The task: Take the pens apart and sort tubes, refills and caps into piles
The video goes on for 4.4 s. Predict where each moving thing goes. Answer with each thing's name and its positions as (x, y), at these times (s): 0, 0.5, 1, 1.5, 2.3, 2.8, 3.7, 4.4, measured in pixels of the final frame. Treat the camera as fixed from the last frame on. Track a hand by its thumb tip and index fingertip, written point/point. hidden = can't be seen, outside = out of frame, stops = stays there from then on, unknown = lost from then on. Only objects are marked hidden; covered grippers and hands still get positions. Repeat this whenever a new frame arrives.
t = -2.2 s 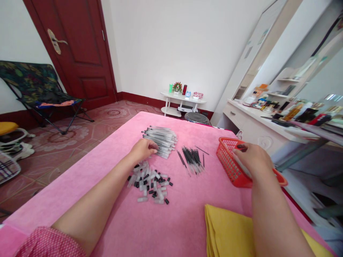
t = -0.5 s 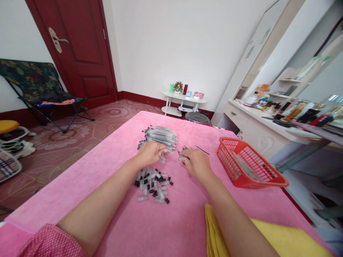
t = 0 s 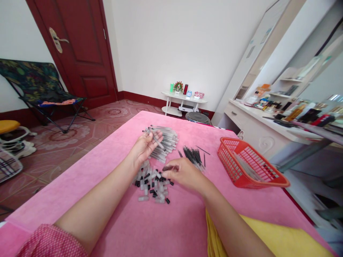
clear pen barrel: (155, 140) (166, 145) (165, 145) (167, 145) (166, 145) (166, 145) (156, 140) (174, 145)
left hand: (155, 134)/(154, 132) (167, 140)/(164, 139) (167, 141)/(164, 140) (167, 141)/(164, 140) (166, 140)/(163, 140) (166, 141)/(164, 140) (159, 135)/(158, 137) (180, 148)/(177, 147)
right hand: (165, 173)/(165, 175) (177, 154)/(177, 158) (178, 153)/(178, 157) (178, 153)/(178, 158) (176, 154)/(177, 155) (178, 153)/(176, 160) (186, 174)/(189, 180) (178, 160)/(176, 148)

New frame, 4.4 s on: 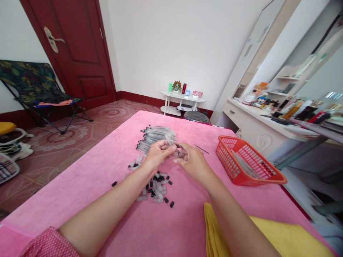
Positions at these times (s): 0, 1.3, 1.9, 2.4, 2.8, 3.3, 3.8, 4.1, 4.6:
clear pen barrel: hidden (165, 153) (164, 152) (151, 140) (162, 144) (165, 145) stops
translucent pen cap: hidden (176, 158) (177, 155) (161, 172) hidden hidden hidden hidden hidden
right hand: (176, 160)/(174, 148) (175, 160)/(175, 164) (177, 157)/(175, 160) (161, 174)/(160, 172) (172, 151)/(170, 160) (176, 152)/(175, 158) stops

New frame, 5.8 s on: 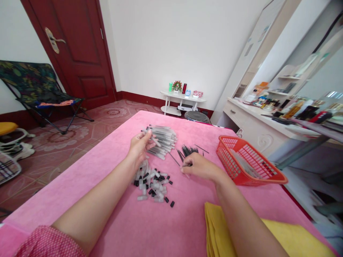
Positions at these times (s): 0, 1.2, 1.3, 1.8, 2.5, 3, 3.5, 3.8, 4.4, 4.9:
clear pen barrel: (152, 138) (237, 156) hidden hidden hidden hidden hidden hidden hidden hidden
clear pen barrel: hidden hidden hidden hidden hidden (156, 153) (166, 155) (167, 151) (165, 152) (153, 141)
black ink refill: (176, 161) (184, 162) (184, 162) (184, 162) (184, 162) (184, 162) hidden hidden hidden hidden
thin black ink refill: (202, 148) (202, 148) (202, 148) (204, 150) (206, 152) (202, 161) hidden hidden hidden hidden
left hand: (153, 131)/(153, 134) (156, 151)/(159, 148) (155, 153)/(159, 150) (154, 157)/(157, 154) (154, 156)/(157, 155) (153, 157)/(157, 156) (164, 155)/(168, 155) (173, 156)/(175, 152) (169, 154)/(165, 159) (155, 133)/(155, 132)
right hand: (183, 169)/(186, 174) (230, 147)/(235, 149) (217, 147)/(219, 150) (199, 151)/(195, 145) (212, 160)/(211, 159) (200, 159)/(204, 161) (177, 159)/(176, 152) (177, 155)/(176, 161) (176, 158)/(173, 161) (174, 163)/(169, 159)

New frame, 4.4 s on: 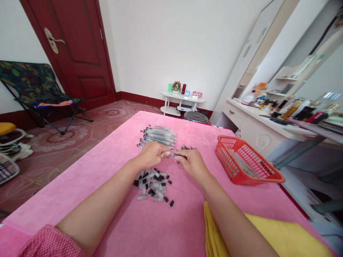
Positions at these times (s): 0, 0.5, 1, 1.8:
clear pen barrel: (165, 152) (153, 141) (163, 144) (164, 145)
translucent pen cap: (177, 156) (173, 160) (167, 169) (167, 169)
left hand: (169, 154)/(164, 159) (154, 133)/(155, 132) (164, 139)/(161, 136) (165, 140)/(161, 138)

